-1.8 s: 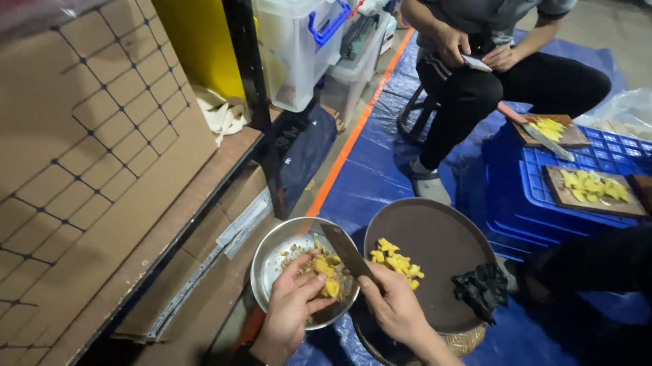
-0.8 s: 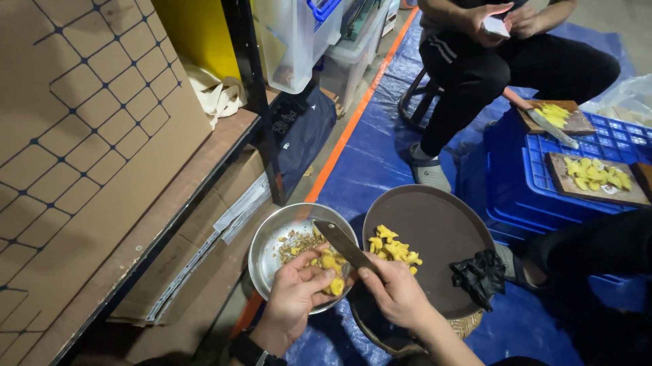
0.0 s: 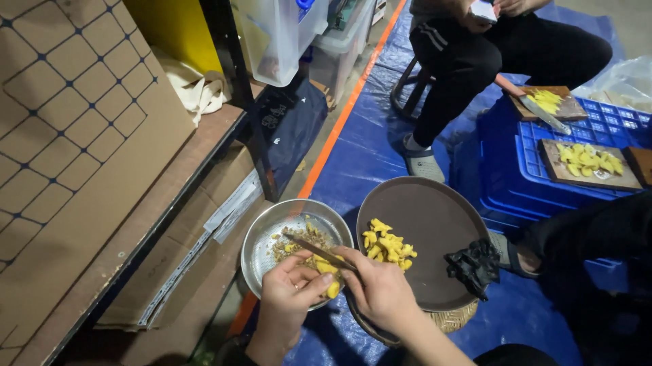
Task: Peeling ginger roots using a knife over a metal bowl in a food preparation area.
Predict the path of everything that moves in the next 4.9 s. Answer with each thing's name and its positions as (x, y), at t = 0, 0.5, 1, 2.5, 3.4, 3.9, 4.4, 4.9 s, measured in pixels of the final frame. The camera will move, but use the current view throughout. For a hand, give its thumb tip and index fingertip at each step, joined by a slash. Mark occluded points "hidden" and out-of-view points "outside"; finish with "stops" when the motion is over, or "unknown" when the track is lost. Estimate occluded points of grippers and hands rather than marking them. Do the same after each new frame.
kitchen knife with wooden handle: (318, 251) (321, 263) (321, 248) (323, 261) (314, 277) (340, 244) (340, 215) (305, 230)
yellow ginger piece: (327, 276) (326, 291) (322, 281) (317, 295) (318, 306) (298, 259) (292, 254) (284, 252)
left hand: (330, 275)/(315, 251) (330, 289)/(331, 272) (323, 280)/(327, 259) (320, 286)/(326, 264) (317, 294)/(326, 268) (301, 271)/(294, 235) (298, 265)/(293, 244) (285, 262)/(285, 245)
right hand: (343, 271)/(336, 251) (343, 281)/(332, 261) (337, 272)/(342, 267) (324, 287)/(336, 284) (323, 301)/(340, 299) (334, 268)/(355, 278) (326, 250)/(338, 256) (318, 255)/(317, 268)

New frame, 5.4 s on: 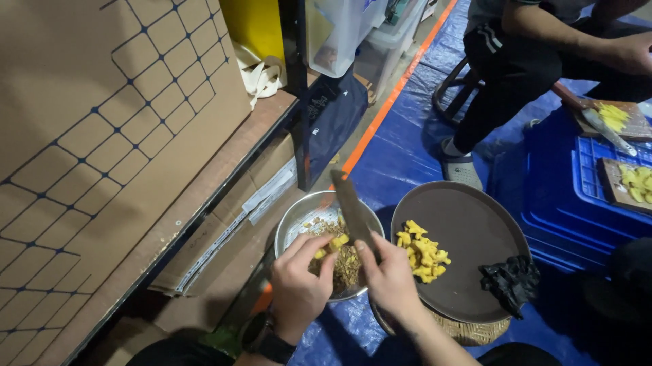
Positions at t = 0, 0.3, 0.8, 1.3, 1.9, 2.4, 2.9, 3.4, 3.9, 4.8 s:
kitchen knife with wooden handle: (352, 211) (359, 211) (346, 228) (345, 219) (347, 224) (332, 226) (348, 223) (336, 253) (343, 264) (319, 254)
yellow ginger piece: (332, 245) (327, 252) (337, 259) (332, 245) (337, 248) (338, 258) (308, 247) (297, 245) (322, 237) (439, 233)
left hand: (332, 250)/(334, 237) (330, 257)/(334, 245) (335, 262)/(336, 256) (329, 254)/(328, 239) (335, 258)/(334, 256) (342, 262)/(338, 263) (305, 261)/(299, 247) (297, 258)/(288, 248) (321, 251)/(308, 237) (429, 241)/(424, 233)
right hand: (356, 245)/(358, 257) (366, 240)/(363, 217) (356, 251)/(355, 250) (357, 248)/(345, 231) (357, 248)/(352, 223) (350, 251)/(342, 237) (360, 243)/(359, 240) (349, 246)/(361, 268) (349, 246)/(355, 250) (322, 292)/(321, 284)

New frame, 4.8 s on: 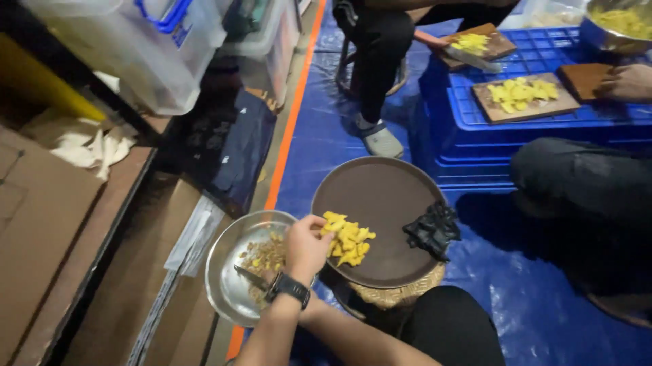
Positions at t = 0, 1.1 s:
kitchen knife with wooden handle: (257, 281) (279, 277)
left hand: (333, 232)/(327, 226) (187, 326)/(177, 278)
right hand: (270, 316)/(270, 308) (311, 308)/(303, 269)

